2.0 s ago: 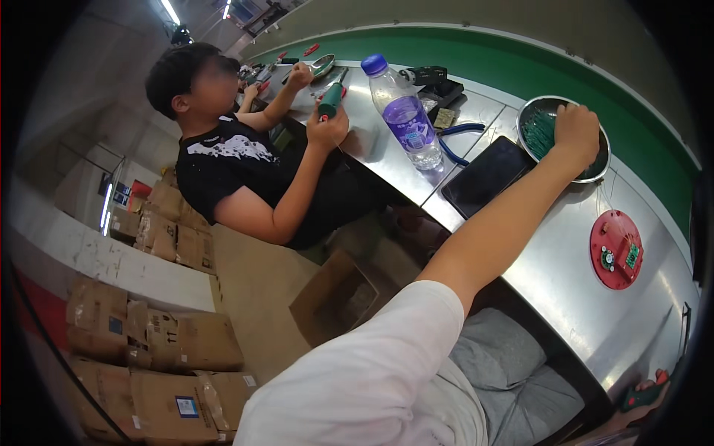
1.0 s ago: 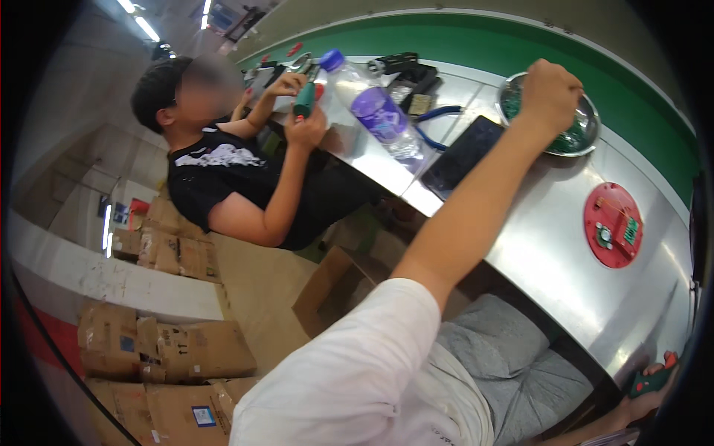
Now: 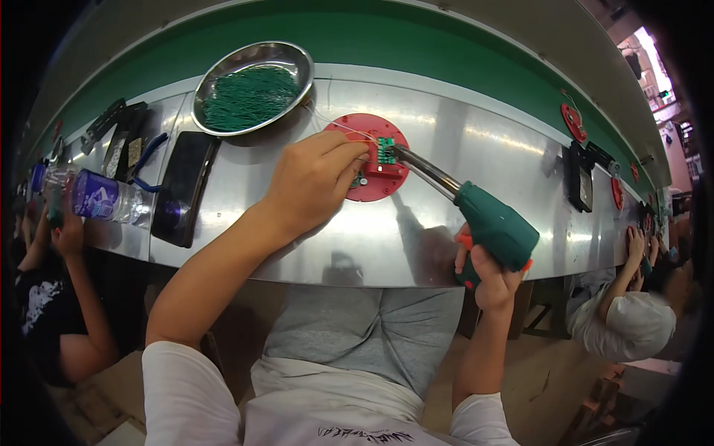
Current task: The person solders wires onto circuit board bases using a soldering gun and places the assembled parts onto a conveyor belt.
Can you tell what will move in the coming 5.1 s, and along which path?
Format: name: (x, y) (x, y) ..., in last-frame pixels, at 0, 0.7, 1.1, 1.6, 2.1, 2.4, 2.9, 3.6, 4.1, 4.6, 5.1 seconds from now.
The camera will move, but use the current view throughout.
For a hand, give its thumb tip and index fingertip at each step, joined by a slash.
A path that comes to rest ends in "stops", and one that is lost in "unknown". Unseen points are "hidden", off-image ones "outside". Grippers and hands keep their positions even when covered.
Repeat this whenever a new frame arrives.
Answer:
green soldering gun: (493, 225) (493, 220) (506, 211) (529, 213) (529, 206) (529, 205) (525, 212) (504, 222) (507, 218) (540, 226) (544, 216)
red circuit board base: (367, 157) (367, 157) (367, 157) (367, 157) (367, 157) (367, 157) (367, 157) (367, 157) (367, 157) (367, 157) (387, 161)
left hand: (357, 161)/(362, 150) (363, 159)/(371, 148) (365, 159)/(370, 148) (367, 164)/(377, 150) (376, 144)/(376, 116) (377, 152)/(386, 125) (373, 164)/(374, 151) (373, 158)/(377, 151) (376, 157)/(380, 150) (381, 170)/(381, 159) (381, 151)/(373, 123)
right hand: (472, 250)/(469, 226) (471, 243)/(467, 232) (496, 234)/(482, 201) (517, 232)/(497, 216) (519, 220)/(505, 204) (519, 220)/(507, 200) (503, 228)/(495, 214) (481, 247)/(479, 229) (485, 245)/(483, 213) (513, 239)/(506, 227) (523, 222)/(513, 211)

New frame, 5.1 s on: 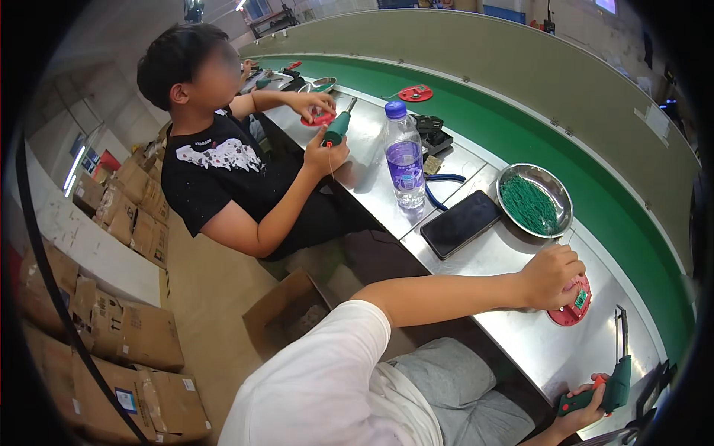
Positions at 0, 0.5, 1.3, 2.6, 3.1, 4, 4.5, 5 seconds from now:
green soldering gun: (617, 386) (618, 384) (616, 401) (661, 308) (668, 307) hidden hidden hidden
red circuit board base: (570, 300) (552, 335) (639, 210) stops
left hand: (572, 292)/(578, 274) (548, 333)/(571, 317) (558, 315)/(563, 314) unknown
right hand: (604, 383)/(603, 375) (608, 379)/(608, 368) (608, 393)/(616, 385) (652, 300)/(652, 298) (651, 314)/(650, 313) (642, 301)/(641, 301) (639, 292)/(639, 293) (641, 291)/(640, 293)

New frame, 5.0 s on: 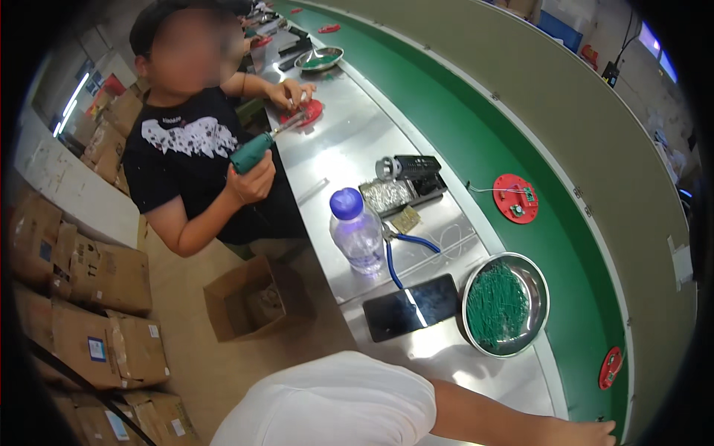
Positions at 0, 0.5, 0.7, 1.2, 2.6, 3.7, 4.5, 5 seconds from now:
green soldering gun: hidden outside outside (573, 444) (575, 440) outside stops
red circuit board base: (515, 198) (515, 198) (515, 198) (527, 213) (506, 396) stops
short green wire: hidden hidden hidden hidden hidden hidden (521, 296) (546, 297)
right hand: (571, 415)/(571, 413) (567, 438)/(567, 436) (570, 437)/(570, 433) (573, 434)/(573, 431) (575, 433)/(566, 430) outside/(558, 439) stops

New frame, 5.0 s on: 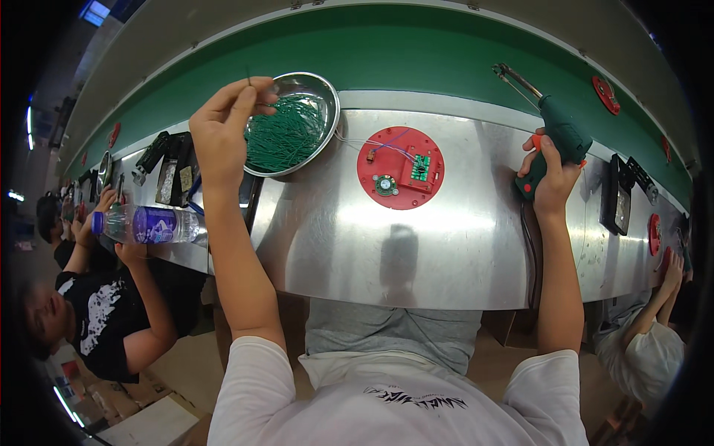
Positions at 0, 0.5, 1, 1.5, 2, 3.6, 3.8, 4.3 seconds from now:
green soldering gun: (564, 129) (564, 129) (555, 162) (540, 201) (529, 211) (528, 199) stops
red circuit board base: (400, 167) (400, 159) (383, 149) stops
short green wire: (249, 80) (312, 103) (379, 136) (382, 149) (382, 152) (386, 152) stops
left hand: (254, 90)/(268, 84) (388, 166)/(387, 161) (363, 146)/(366, 135) (365, 157)/(372, 145) (365, 160)/(371, 149) (368, 163)/(373, 153) stops
right hand: (545, 136)/(539, 130) (543, 137)/(538, 129) (532, 185)/(517, 153) (506, 224)/(504, 203) (493, 234)/(496, 212) (499, 219)/(498, 203) (495, 219)/(495, 204) (500, 221)/(493, 205)

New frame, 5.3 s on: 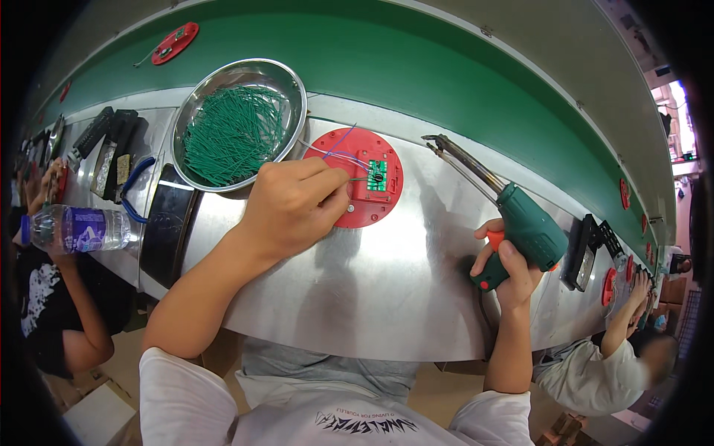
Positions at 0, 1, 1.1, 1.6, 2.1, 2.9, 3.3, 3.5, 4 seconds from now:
green soldering gun: (530, 226) (548, 205) (550, 207) (552, 215) stops
left hand: (338, 187)/(343, 183) (355, 187)/(359, 174) (354, 186)/(355, 176) (348, 184)/(341, 181) (349, 179)/(337, 185) (355, 177)/(334, 197) (354, 175)/(345, 183) (344, 180)/(350, 169) (353, 187)/(363, 175)
right hand: (502, 245)/(500, 208) (532, 205)/(525, 197) (530, 207)/(525, 198) (525, 216)/(529, 201) (524, 214)/(526, 201) (527, 212)/(529, 199) stops

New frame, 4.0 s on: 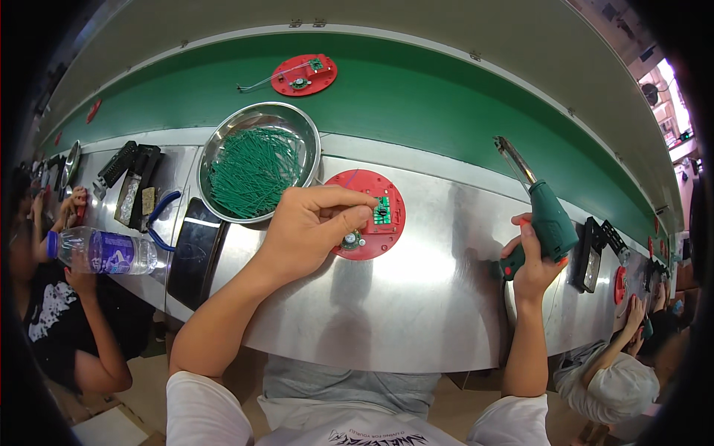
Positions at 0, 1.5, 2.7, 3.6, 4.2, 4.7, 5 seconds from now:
green soldering gun: (551, 221) (527, 252) (564, 214) (578, 208) (586, 212) (585, 207) (583, 205)
red circuit board base: (363, 214) (363, 214) (388, 224) (570, 165) stops
red circuit board base: (303, 75) (303, 75) (303, 75) (444, 95) (407, 245) (401, 238) (401, 238)
left hand: (364, 215)/(372, 204) (367, 220)/(368, 208) (360, 207)/(370, 184) (458, 112)/(445, 82) (418, 241)/(432, 202) (272, 155)/(276, 149) (266, 124)/(266, 119)
right hand: (526, 225)/(527, 214) (497, 268)/(495, 243) (547, 213)/(537, 209) (565, 202)/(552, 204) (573, 205)/(561, 204) stops

